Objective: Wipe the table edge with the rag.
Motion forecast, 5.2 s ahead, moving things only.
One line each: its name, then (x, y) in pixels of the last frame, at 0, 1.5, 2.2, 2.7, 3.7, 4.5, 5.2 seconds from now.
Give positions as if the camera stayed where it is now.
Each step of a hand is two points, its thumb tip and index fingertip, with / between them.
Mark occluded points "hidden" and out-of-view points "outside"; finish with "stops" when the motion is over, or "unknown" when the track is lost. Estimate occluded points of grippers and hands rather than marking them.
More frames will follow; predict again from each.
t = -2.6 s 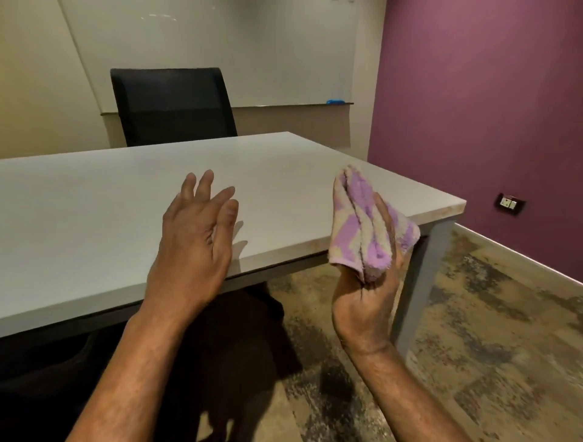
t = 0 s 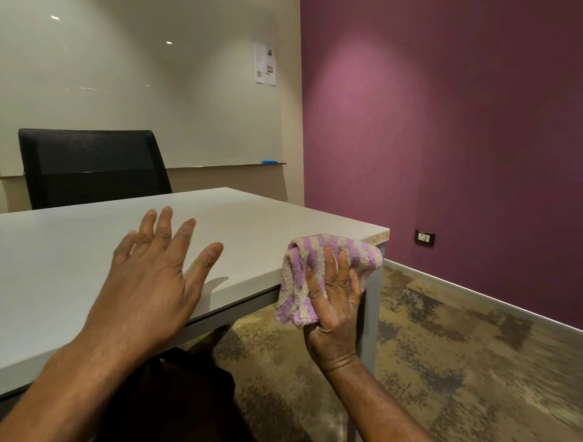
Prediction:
purple and white striped rag: (323, 272) (386, 231) (381, 245) (319, 261) (333, 310) (332, 243) (328, 33)
left hand: (214, 247)/(192, 209) (195, 251)/(171, 228) (197, 249)/(173, 225) (192, 246)/(173, 226) (194, 252)/(180, 224) (219, 239)/(221, 239) outside/(310, 16)
right hand: (314, 302)/(311, 256) (382, 258)/(389, 237) (376, 273)/(383, 240) (321, 298)/(322, 237) (338, 304)/(339, 273) (343, 272)/(347, 221) (351, 97)/(345, 20)

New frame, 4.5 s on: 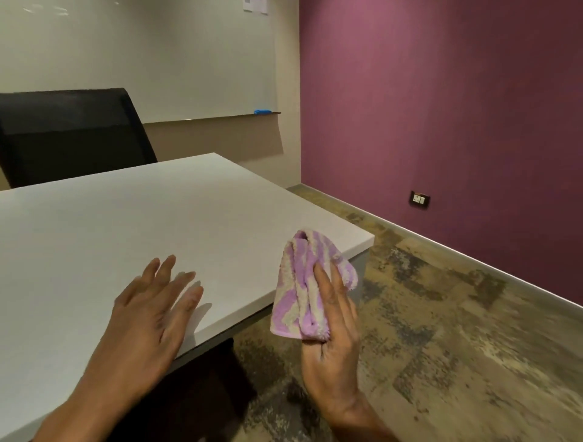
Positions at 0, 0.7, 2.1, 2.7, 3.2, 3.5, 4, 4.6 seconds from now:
purple and white striped rag: (308, 284) (291, 126) outside (417, 6) (376, 35) (375, 36) (330, 50) (290, 69)
left hand: (193, 294)/(200, 271) (283, 58)/(272, 92) outside (347, 63)/(331, 83) (358, 67)/(322, 84) (400, 64)/(369, 80) (385, 91)/(365, 111) (376, 89)/(381, 103)
right hand: (318, 311)/(324, 265) (316, 205)/(315, 95) outside (421, 20)/outside (383, 42)/(370, 28) (382, 41)/(367, 29) (338, 55)/(324, 45) (298, 78)/(285, 63)

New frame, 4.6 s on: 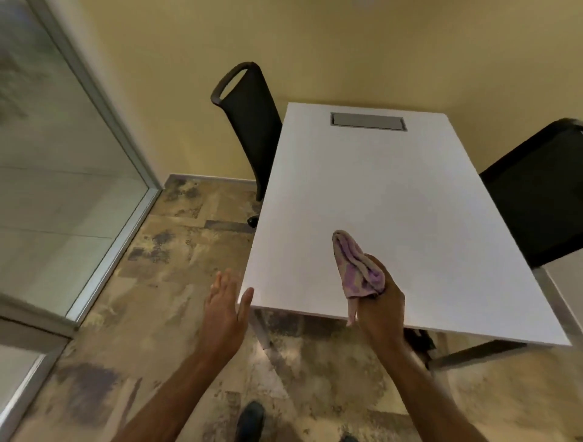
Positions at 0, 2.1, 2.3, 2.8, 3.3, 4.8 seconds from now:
purple and white striped rag: (357, 268) (402, 311) (405, 315) (412, 326) (419, 335) (360, 322)
right hand: (357, 283)/(357, 258) (438, 326)/(454, 316) unknown

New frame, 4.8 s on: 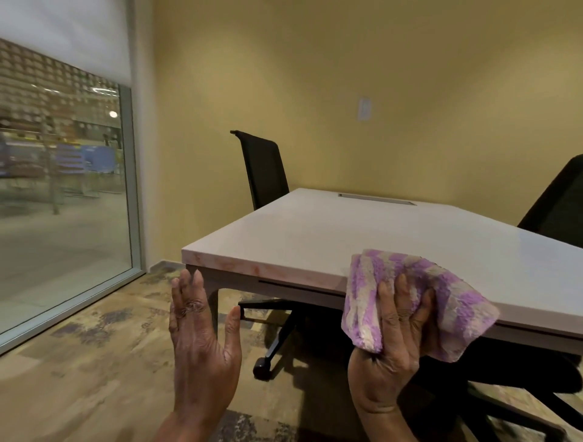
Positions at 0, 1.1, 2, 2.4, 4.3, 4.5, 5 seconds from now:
purple and white striped rag: (414, 299) (310, 284) (230, 267) (217, 262) (454, 307) (373, 292) (248, 269)
left hand: (234, 308)/(190, 273) (218, 313)/(174, 278) (199, 313)/(177, 281) (189, 321)/(165, 289) (207, 321)/(186, 284) (201, 328)/(190, 287) (205, 333)/(198, 288)
right hand: (374, 307)/(389, 284) (267, 300)/(278, 271) (208, 289)/(197, 262) (197, 292)/(179, 266) (422, 314)/(437, 289) (342, 302)/(347, 278) (222, 289)/(212, 258)

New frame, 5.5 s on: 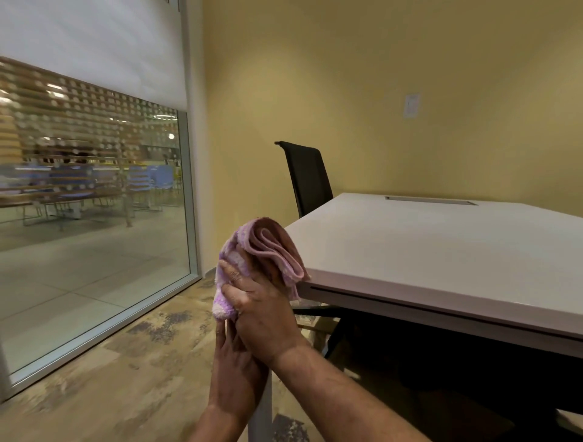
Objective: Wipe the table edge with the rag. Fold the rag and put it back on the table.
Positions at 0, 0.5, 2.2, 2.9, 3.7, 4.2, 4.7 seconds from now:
purple and white striped rag: (259, 260) (270, 246) (363, 61) (437, 4) (423, 77) (456, 137) (457, 172)
left hand: (264, 352)/(265, 322) (258, 337)/(256, 295) (352, 31)/(349, 57) outside/(402, 10) (406, 63)/(393, 86) (432, 137)/(430, 142) (437, 175)/(435, 170)
right hand: (235, 298)/(225, 286) (237, 257)/(229, 241) (349, 92)/(335, 61) outside/(439, 58) (449, 69)/(447, 85) (480, 134)/(480, 138) (475, 177)/(482, 171)

